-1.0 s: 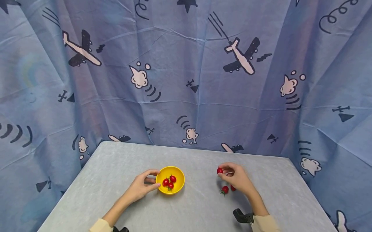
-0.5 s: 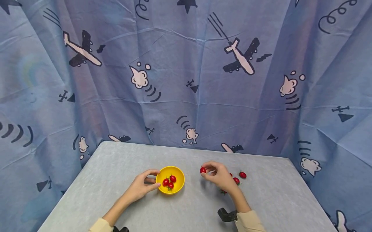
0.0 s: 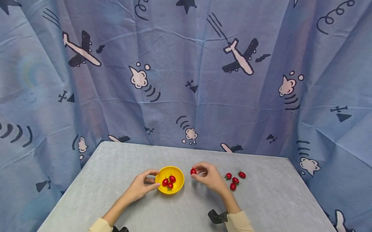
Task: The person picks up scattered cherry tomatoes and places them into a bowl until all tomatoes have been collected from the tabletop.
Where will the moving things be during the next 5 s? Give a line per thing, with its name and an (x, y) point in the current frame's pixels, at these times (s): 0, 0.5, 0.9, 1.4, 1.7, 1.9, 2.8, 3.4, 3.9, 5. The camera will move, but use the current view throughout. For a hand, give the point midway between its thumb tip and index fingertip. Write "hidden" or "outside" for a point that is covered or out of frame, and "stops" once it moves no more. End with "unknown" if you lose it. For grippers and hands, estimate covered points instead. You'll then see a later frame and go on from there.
red cherry tomato: (194, 171) (186, 174) (180, 175) (175, 185) stops
right hand: (198, 172) (190, 174) (185, 175) (189, 174) (201, 173) (207, 173) (238, 175) (249, 177) stops

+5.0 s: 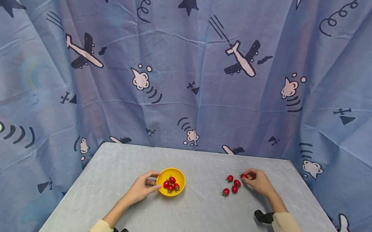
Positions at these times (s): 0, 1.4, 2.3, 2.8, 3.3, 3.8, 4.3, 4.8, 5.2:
red cherry tomato: (244, 177) (222, 170) (196, 170) (188, 175) (182, 178) (179, 180) stops
right hand: (249, 177) (226, 170) (201, 171) (193, 176) (187, 178) (196, 176) (219, 175) (239, 175) (249, 179)

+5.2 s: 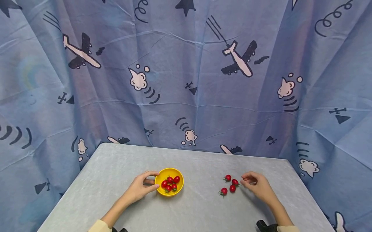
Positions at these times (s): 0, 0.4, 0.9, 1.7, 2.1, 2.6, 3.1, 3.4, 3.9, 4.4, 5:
red cherry tomato: (235, 182) (235, 182) (235, 182) (236, 180) (237, 177) (234, 173) (225, 170) (220, 169) (209, 168) (197, 169) (184, 175)
right hand: (247, 178) (244, 181) (240, 180) (240, 179) (241, 177) (237, 173) (227, 170) (223, 169) (212, 168) (201, 170) (188, 175)

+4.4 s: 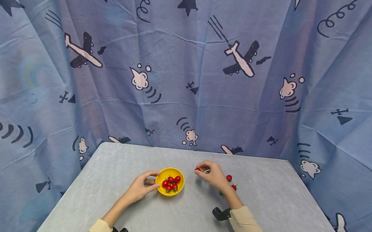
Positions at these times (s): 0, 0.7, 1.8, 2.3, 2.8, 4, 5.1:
red cherry tomato: (198, 169) (185, 175) (176, 185) stops
right hand: (202, 170) (189, 175) (195, 178) (214, 176) (232, 180) (238, 189) (239, 183)

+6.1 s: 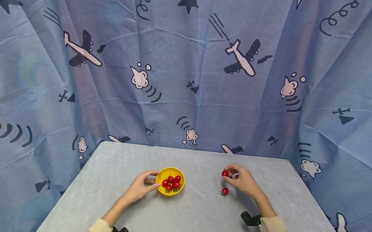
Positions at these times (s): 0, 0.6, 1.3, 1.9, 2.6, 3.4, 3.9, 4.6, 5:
red cherry tomato: (225, 174) (212, 171) (194, 171) (186, 174) (181, 176) (178, 178) stops
right hand: (230, 174) (217, 171) (199, 172) (191, 175) (185, 177) (188, 176) (207, 177) (231, 179) (236, 184)

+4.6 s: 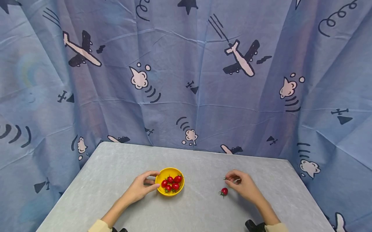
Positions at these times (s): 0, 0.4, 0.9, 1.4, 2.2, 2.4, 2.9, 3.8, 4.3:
red cherry tomato: (224, 191) (224, 191) (224, 191) (224, 190) (218, 182) (217, 180) (214, 179) (200, 175) (189, 174)
right hand: (231, 180) (236, 185) (231, 190) (228, 191) (223, 182) (221, 180) (219, 179) (205, 176) (194, 175)

